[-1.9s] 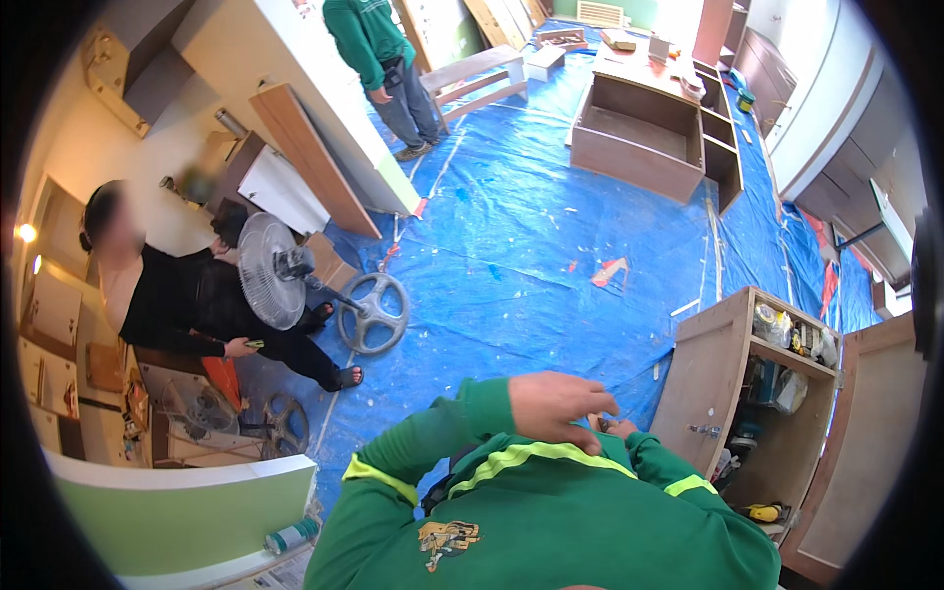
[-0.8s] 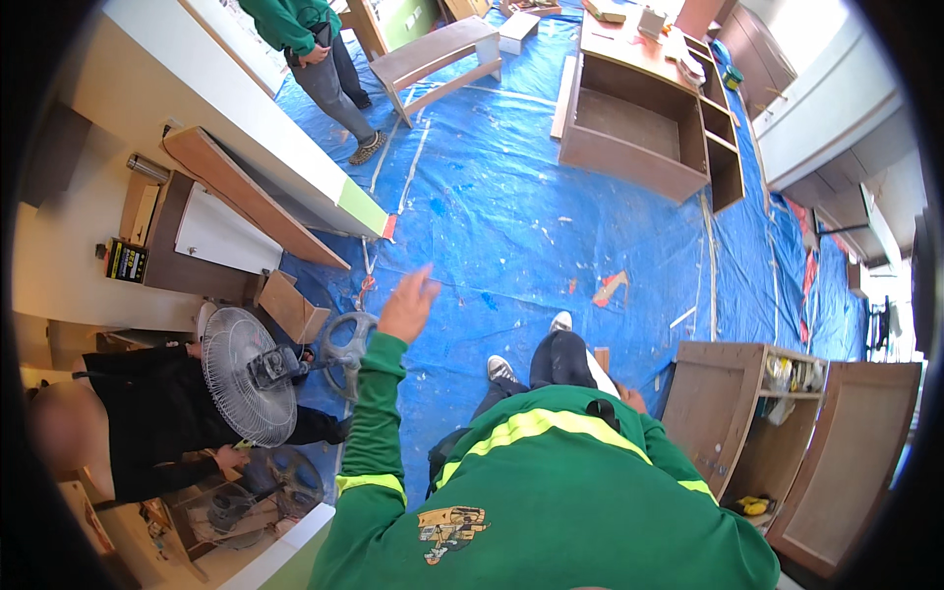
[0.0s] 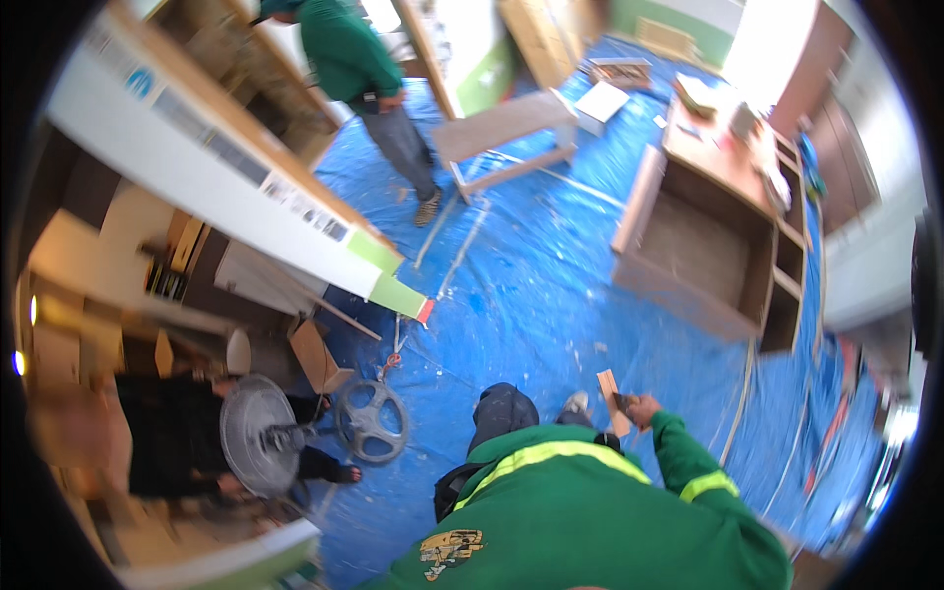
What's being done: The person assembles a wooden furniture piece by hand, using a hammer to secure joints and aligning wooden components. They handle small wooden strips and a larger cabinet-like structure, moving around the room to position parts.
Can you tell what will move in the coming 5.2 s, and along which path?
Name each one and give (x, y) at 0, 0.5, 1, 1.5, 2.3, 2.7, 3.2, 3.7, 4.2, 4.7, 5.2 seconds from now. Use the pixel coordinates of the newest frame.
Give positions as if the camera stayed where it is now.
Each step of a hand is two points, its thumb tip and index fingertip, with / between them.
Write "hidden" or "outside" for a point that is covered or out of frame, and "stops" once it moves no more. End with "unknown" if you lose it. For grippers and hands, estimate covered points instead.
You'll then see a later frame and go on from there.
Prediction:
hand saw with wooden handle: (621, 401) (628, 292) (613, 233) (619, 212) (648, 143) (652, 113) (650, 104) (677, 93) (663, 98) (655, 103) (657, 118)
short wooden strip: (612, 401) (605, 274) (602, 225) (611, 203) (641, 136) (645, 106) (649, 98) (677, 87) (678, 102) (675, 112) (675, 132)
left hand: (454, 425)/(458, 432) (470, 350)/(474, 365) (474, 267)/(471, 276) (490, 221)/(485, 230) (553, 145)/(550, 154) (569, 96)/(565, 103) (552, 109)/(549, 114) (590, 83)/(585, 87) (671, 86)/(671, 91) (644, 99)/(641, 105) (642, 108)/(644, 119)
right hand: (624, 406)/(629, 411) (630, 290)/(626, 285) (618, 245)/(622, 249) (623, 219)/(626, 227) (647, 145)/(654, 154) (650, 115)/(656, 123) (649, 109)/(653, 117) (669, 89)/(676, 102) (647, 84)/(649, 99) (639, 87)/(640, 101) (646, 96)/(640, 107)

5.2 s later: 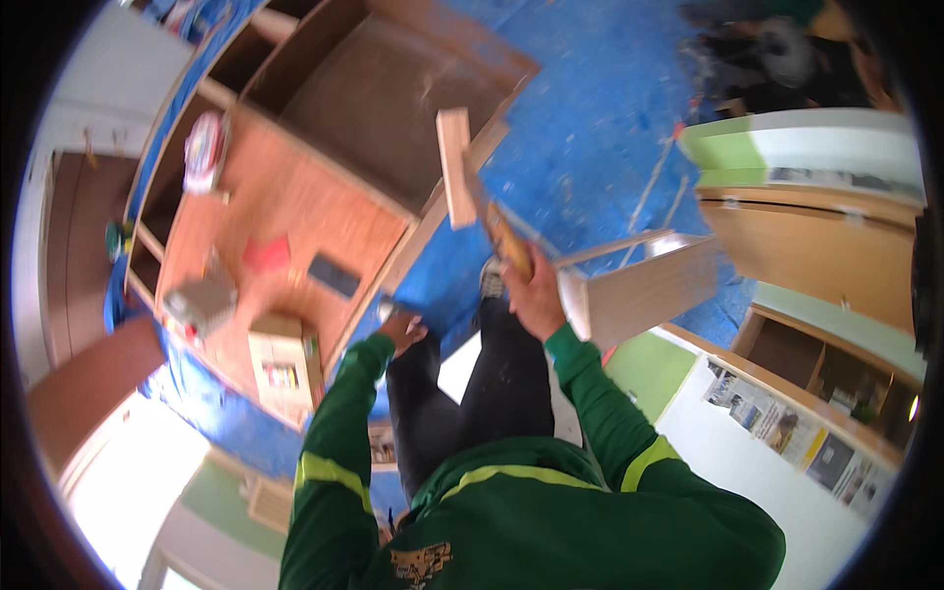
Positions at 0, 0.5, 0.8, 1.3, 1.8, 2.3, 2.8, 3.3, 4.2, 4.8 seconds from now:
hand saw with wooden handle: (487, 206) (420, 189) (415, 211) (390, 233) (384, 242) (368, 251) (421, 289) (458, 304) (446, 300) (466, 300)
short wooden strip: (456, 167) (391, 177) (377, 209) (351, 218) (342, 218) (328, 225) (315, 205) (342, 202) (348, 210) (376, 213)
left hand: (425, 331)/(417, 317) (442, 322)/(437, 308) (430, 295)/(419, 286) (320, 245)/(297, 232) (306, 182)/(275, 171) (315, 174)/(283, 182) (299, 175)/(259, 176) (336, 170)/(321, 172) (324, 184)/(310, 184) (365, 178)/(351, 186)
right hand: (502, 265)/(513, 244) (429, 225)/(437, 197) (434, 247)/(438, 218) (414, 260)/(412, 237) (410, 272)/(408, 248) (398, 273)/(392, 253) (471, 327)/(465, 305) (491, 349)/(488, 323) (489, 347)/(484, 321) (502, 346)/(499, 323)

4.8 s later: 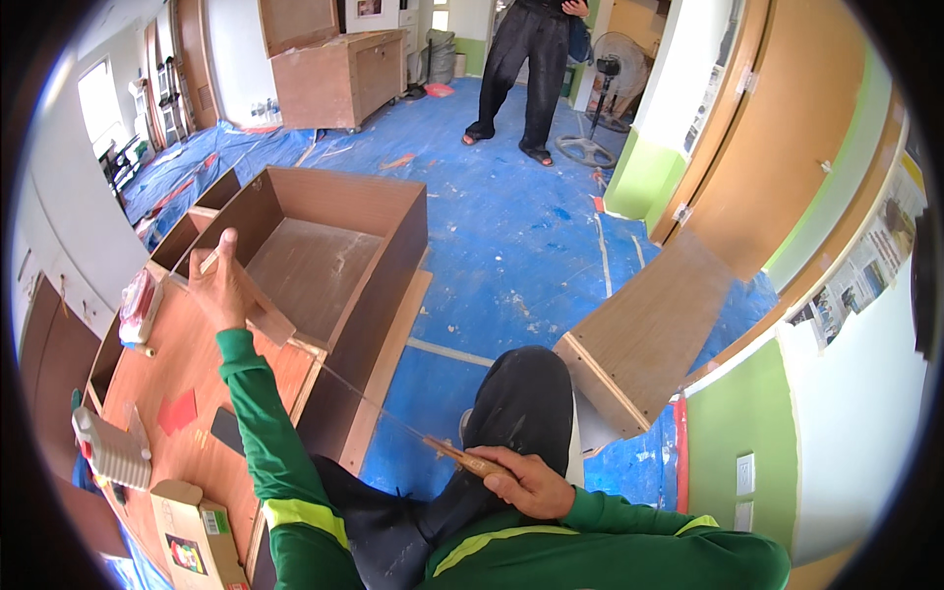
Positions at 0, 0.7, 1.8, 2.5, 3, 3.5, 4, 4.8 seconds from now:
hand saw with wooden handle: (395, 419) (359, 410) (279, 353) (268, 353) (285, 375) (275, 375) (338, 404) (280, 375)
short wooden strip: (251, 299) (230, 320) (226, 322) (224, 326) (243, 347) (222, 342) (225, 328) (223, 330)
left hand: (228, 232)/(223, 260) (203, 254)/(199, 283) (210, 278)/(208, 290) (211, 286)/(202, 305) (214, 277)/(212, 301) (204, 273)/(175, 291) (207, 272)/(188, 301) (197, 269)/(178, 294)
right hand: (487, 480)/(472, 451) (458, 471)/(446, 443) (317, 376)/(317, 362) (301, 374)/(299, 357) (334, 406)/(331, 390) (318, 406)/(313, 386) (419, 444)/(402, 417) (322, 407)/(321, 387)

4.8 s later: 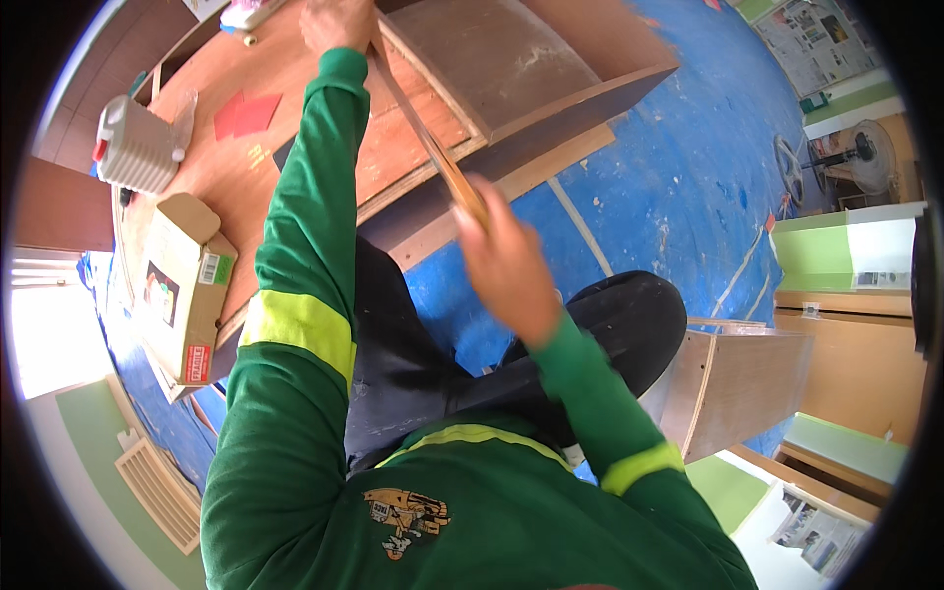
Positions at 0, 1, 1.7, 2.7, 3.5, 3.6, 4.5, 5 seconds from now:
hand saw with wooden handle: (428, 140) (416, 137) (468, 222) (386, 76) (410, 123) (486, 239) (416, 126) (471, 222)
short wooden strip: (370, 44) (356, 55) (348, 44) (337, 43) (356, 58) (377, 55) (351, 53) (354, 52)
right hand: (458, 215)/(470, 186) (447, 226)/(459, 190) (490, 320)/(504, 274) (396, 131)/(417, 120) (437, 203)/(450, 175) (525, 341)/(536, 294) (440, 210)/(456, 182) (506, 343)/(522, 292)

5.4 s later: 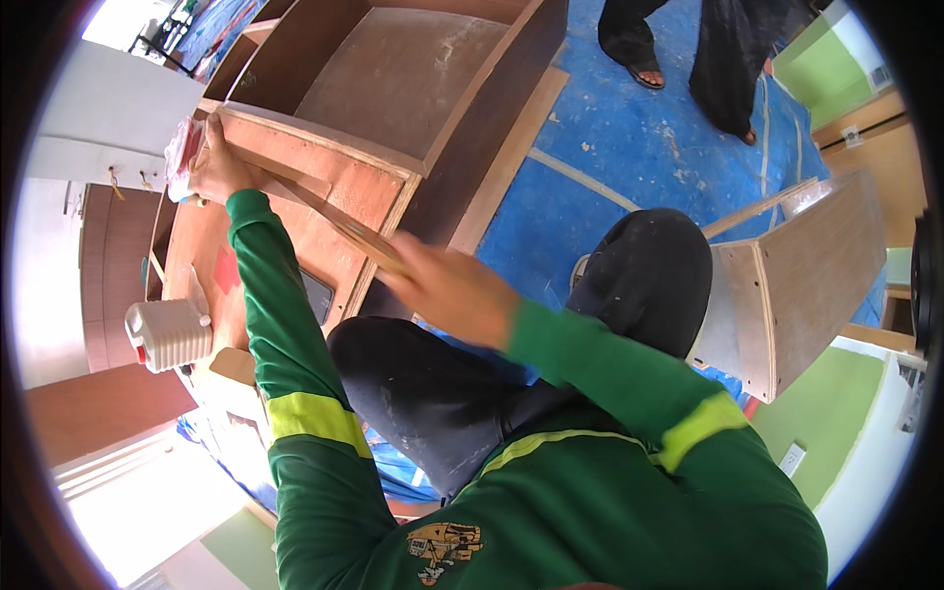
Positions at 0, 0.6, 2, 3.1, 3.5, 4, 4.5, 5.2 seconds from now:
hand saw with wooden handle: (327, 212) (305, 197) (390, 251) (317, 196) (354, 217) (443, 269) (411, 244) (338, 200)
short wooden strip: (268, 177) (269, 171) (277, 172) (286, 168) (302, 170) (310, 172) (301, 164) (290, 156)
left hand: (214, 113)/(224, 147) (222, 110)/(221, 131) (227, 103)/(228, 129) (224, 102)/(219, 108) (226, 97)/(228, 117) (231, 95)/(235, 116) (229, 91)/(233, 111) (246, 103)/(248, 119)
right hand: (391, 280)/(395, 247) (349, 241)/(357, 216) (469, 333)/(470, 288) (365, 240)/(375, 215) (410, 265)/(415, 234) (529, 354)/(516, 300) (492, 318)/(484, 274) (377, 234)/(380, 208)

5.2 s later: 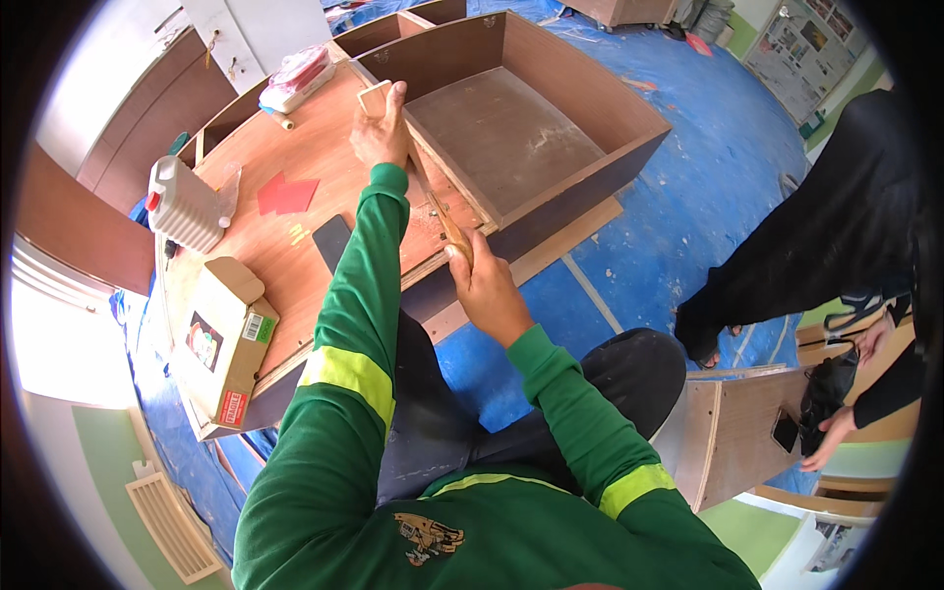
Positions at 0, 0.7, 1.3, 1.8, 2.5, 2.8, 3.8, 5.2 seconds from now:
hand saw with wooden handle: (435, 206) (442, 200) (435, 188) (431, 189) (424, 182) (490, 304) (424, 183) (465, 253)
short wooden strip: (401, 147) (407, 144) (388, 143) (386, 148) (381, 146) (381, 153) (392, 139) (415, 169)
left hand: (403, 82)/(386, 93) (411, 82)/(386, 98) (401, 77)/(377, 113) (397, 77)/(379, 110) (393, 75)/(371, 107) (393, 80)/(371, 115) (402, 76)/(374, 91) (402, 78)/(381, 90)
right hand: (451, 250)/(460, 233) (455, 247)/(467, 231) (440, 232)/(457, 225) (449, 263)/(465, 250) (441, 230)/(456, 228) (522, 396)/(537, 357) (436, 227)/(449, 215) (491, 316)/(501, 291)

